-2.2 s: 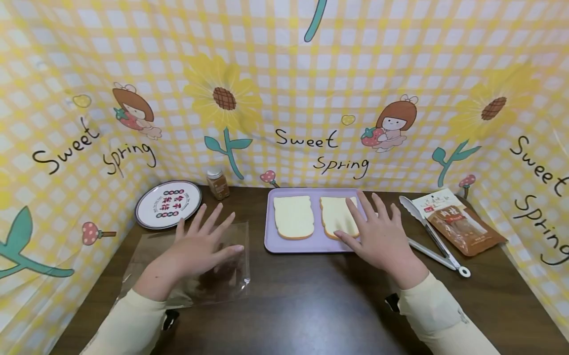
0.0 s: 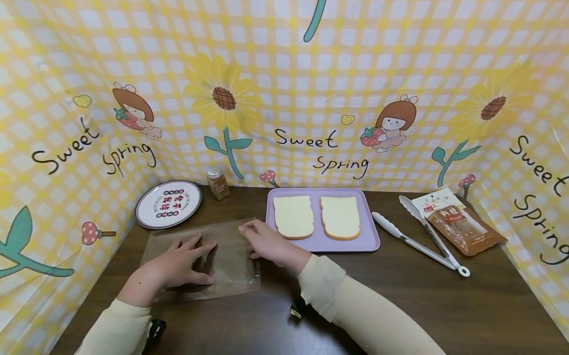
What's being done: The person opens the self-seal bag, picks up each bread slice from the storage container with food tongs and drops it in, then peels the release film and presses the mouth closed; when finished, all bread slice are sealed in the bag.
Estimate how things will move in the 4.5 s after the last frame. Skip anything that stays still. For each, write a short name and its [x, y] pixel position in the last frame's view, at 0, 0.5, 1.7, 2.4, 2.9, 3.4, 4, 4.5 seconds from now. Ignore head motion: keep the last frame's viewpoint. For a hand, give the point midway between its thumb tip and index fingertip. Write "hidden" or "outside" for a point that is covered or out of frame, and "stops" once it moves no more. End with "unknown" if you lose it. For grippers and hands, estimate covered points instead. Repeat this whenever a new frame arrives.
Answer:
left hand: [208, 260] [209, 259] [209, 259] [180, 241] [171, 250] [139, 270] [139, 274] [134, 272]
right hand: [232, 227] [234, 223] [224, 237] [225, 246] [225, 248] [227, 243] [230, 242] [231, 240]

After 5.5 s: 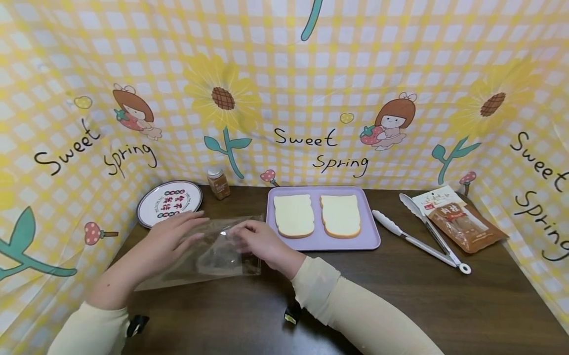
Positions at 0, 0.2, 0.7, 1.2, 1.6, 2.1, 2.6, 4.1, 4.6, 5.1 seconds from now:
left hand: [198, 227] [214, 226] [220, 223] stops
right hand: [223, 231] [224, 230] [222, 222] [226, 217] [230, 225] [216, 230] [223, 229] [399, 216] [405, 228] [403, 225]

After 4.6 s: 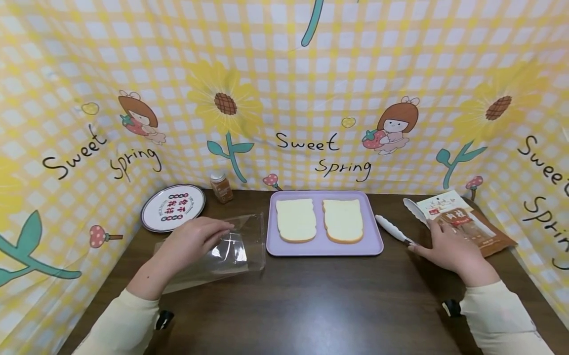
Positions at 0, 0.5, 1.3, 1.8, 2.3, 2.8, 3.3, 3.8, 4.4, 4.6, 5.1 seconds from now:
white-tipped food tongs: [427, 241] [426, 241] [427, 241] [428, 240] [427, 238] [422, 231] [391, 219] [363, 219] [335, 223] [322, 230] [308, 241]
right hand: [408, 233] [407, 230] [408, 228] [409, 233] [408, 235] [406, 226] [376, 212] [351, 207] [323, 211] [310, 220] [297, 228]

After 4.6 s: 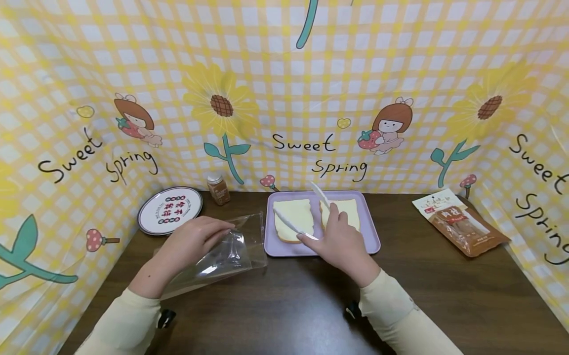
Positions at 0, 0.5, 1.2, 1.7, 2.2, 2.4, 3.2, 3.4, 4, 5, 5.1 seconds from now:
white-tipped food tongs: [319, 230] [306, 241] [307, 242] [307, 242] [310, 240] [309, 241] [308, 240] [308, 238] [308, 237] [312, 238] [313, 238]
right hand: [307, 220] [294, 229] [295, 232] [296, 233] [299, 234] [299, 234] [298, 232] stops

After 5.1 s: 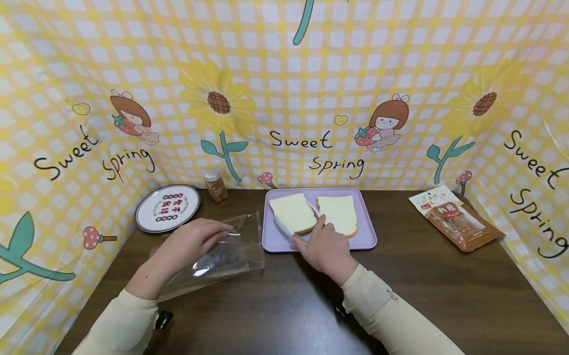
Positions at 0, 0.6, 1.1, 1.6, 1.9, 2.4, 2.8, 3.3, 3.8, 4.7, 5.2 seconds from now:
white-tipped food tongs: [310, 235] [317, 230] [323, 224] [329, 223] [329, 228] [322, 235] [318, 241] [313, 246] [308, 246] [301, 244] [298, 245]
white bread slice: [293, 214] [297, 208] [298, 200] [299, 194] [293, 201] [284, 222] [280, 232] [276, 244] [272, 247] [266, 248] [264, 252]
right hand: [299, 226] [305, 222] [311, 215] [317, 214] [316, 220] [310, 232] [306, 239] [302, 243] [296, 244] [287, 242] [285, 243]

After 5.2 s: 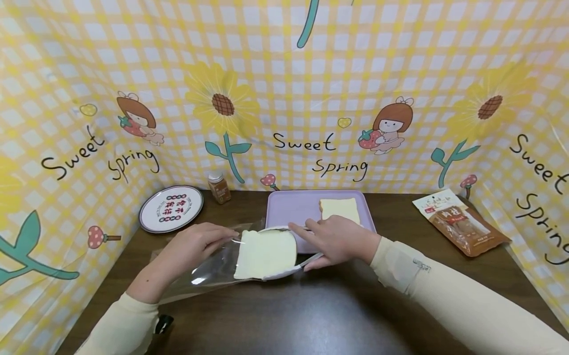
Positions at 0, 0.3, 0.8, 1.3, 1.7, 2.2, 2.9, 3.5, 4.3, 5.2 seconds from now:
white-tipped food tongs: [300, 248] [299, 246] [298, 243] [294, 242] [291, 243] [286, 244] [290, 244] [286, 245] [283, 246] [278, 248]
white bread slice: [266, 253] [264, 254] [263, 253] [259, 254] [255, 254] [250, 254] [253, 252] [249, 254] [246, 252] [241, 256]
right hand: [287, 245] [286, 244] [284, 240] [281, 240] [278, 241] [274, 242] [276, 242] [274, 243] [270, 244] [266, 247]

